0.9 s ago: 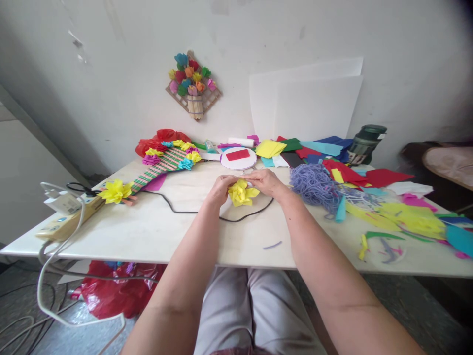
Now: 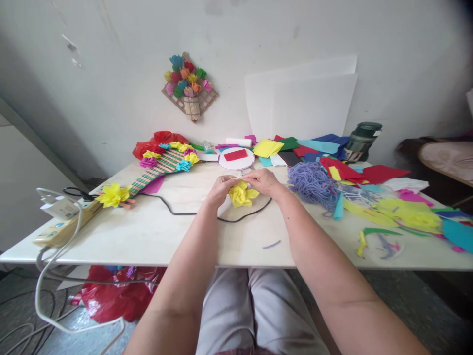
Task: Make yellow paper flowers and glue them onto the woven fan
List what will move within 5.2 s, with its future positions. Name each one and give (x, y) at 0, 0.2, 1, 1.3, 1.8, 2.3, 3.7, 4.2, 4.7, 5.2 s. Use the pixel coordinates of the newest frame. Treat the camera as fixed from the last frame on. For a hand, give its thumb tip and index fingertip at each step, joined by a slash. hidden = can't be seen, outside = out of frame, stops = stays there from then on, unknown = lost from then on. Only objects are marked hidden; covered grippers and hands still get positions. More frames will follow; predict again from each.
thin wooden stick: (250, 178) (251, 178) hidden hidden hidden hidden hidden (263, 183) stops

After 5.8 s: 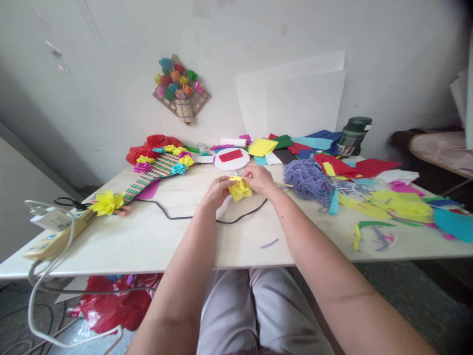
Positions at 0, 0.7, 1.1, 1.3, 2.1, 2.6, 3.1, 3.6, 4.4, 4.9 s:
thin wooden stick: (265, 182) (260, 179) (260, 180) (261, 180) (265, 182) (266, 179) (265, 178) (263, 177) (267, 175) (275, 174)
left hand: (237, 184)/(234, 182) (232, 179)/(232, 182) (233, 180)/(233, 182) (232, 178)/(234, 182) (239, 185)/(232, 171) (241, 188)/(240, 178) (240, 188)/(238, 178) (241, 188)/(235, 181) (238, 187)/(233, 180) (234, 183)/(228, 178)

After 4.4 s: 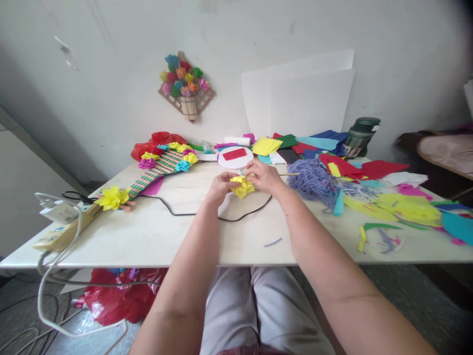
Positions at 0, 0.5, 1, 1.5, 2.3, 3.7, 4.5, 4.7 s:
thin wooden stick: (272, 175) (280, 174) (258, 168) (259, 170) (257, 174) (251, 175) (250, 171) (247, 174)
left hand: (242, 185)/(238, 178) (238, 182)/(232, 176) (240, 181)/(234, 175) (236, 176)/(239, 174) (235, 171)/(239, 179) (237, 180)/(236, 182) (235, 177)/(233, 181) (234, 177)/(233, 181)
right hand: (248, 178)/(244, 177) (252, 176)/(249, 174) (248, 170)/(256, 178) (252, 171)/(254, 177) (247, 175)/(250, 180) (243, 179)/(247, 184) (245, 170)/(244, 174) (244, 174)/(245, 178)

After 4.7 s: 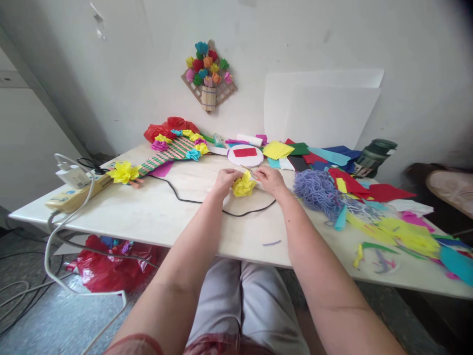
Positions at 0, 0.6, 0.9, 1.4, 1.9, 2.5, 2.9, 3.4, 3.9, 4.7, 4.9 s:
right hand: (254, 172)/(253, 177) (254, 176)/(249, 172) (253, 175)/(248, 173) (250, 177)/(244, 175) (251, 177)/(244, 176) (250, 177)/(243, 175) (250, 177)/(245, 176) (250, 177)/(246, 178) (251, 178)/(249, 180) (249, 179)/(252, 181) (249, 180)/(252, 181)

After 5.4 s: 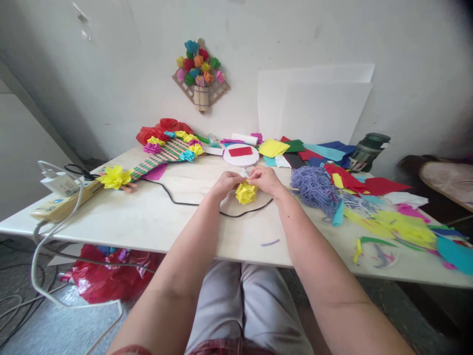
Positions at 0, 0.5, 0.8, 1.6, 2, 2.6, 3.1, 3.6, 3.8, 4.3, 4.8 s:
yellow paper flower: (246, 193) (245, 193) (245, 193) (246, 191) (247, 190) (247, 188) (247, 187) (246, 184) (245, 182) (245, 177) (244, 176)
thin wooden stick: hidden (266, 184) (270, 184) (274, 183) (277, 183) (276, 182) (276, 180) (272, 181) (273, 181) (273, 182) (269, 180)
left hand: (248, 180)/(242, 184) (248, 180)/(242, 183) (247, 179)/(242, 182) (247, 177)/(244, 180) (247, 180)/(243, 183) (247, 178)/(243, 181) (248, 178)/(244, 182) (248, 174)/(244, 178) (244, 167)/(245, 173) (253, 182)/(247, 167) (252, 179)/(247, 167)
right hand: (247, 182)/(248, 182) (247, 180)/(245, 178) (249, 180)/(249, 185) (249, 180)/(249, 184) (251, 181)/(251, 184) (250, 178)/(249, 181) (251, 179)/(250, 182) (252, 178)/(249, 180) (252, 177)/(249, 177) (254, 173)/(250, 176) (253, 172)/(249, 176)

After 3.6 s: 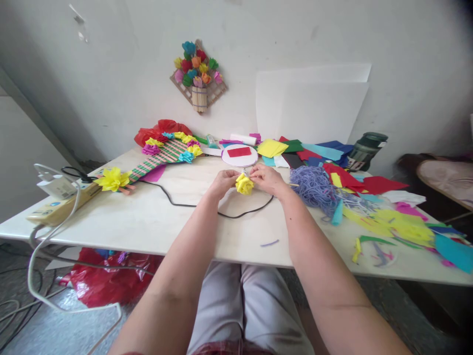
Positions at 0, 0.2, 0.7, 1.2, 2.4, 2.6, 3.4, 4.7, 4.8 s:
yellow paper flower: (245, 184) (244, 183) (244, 178) (243, 177) (238, 174) (237, 173) (236, 173) (238, 178) (234, 173)
thin wooden stick: (271, 181) (271, 181) (272, 182) (268, 180) (251, 168) (251, 167) (249, 167) stops
left hand: (247, 175)/(243, 178) (243, 167)/(244, 173) (252, 182)/(246, 168) (251, 180)/(245, 168) (246, 177)/(241, 165) (245, 177)/(241, 165) (243, 176)/(239, 165) (237, 169)/(235, 173) (232, 164)/(231, 168)
right hand: (251, 178)/(248, 181) (251, 177)/(248, 178) (252, 173)/(249, 177) (251, 172)/(247, 176) (246, 172)/(243, 174) (246, 171)/(242, 172) (246, 172)/(241, 171) (250, 170)/(246, 170) (253, 166)/(251, 169)

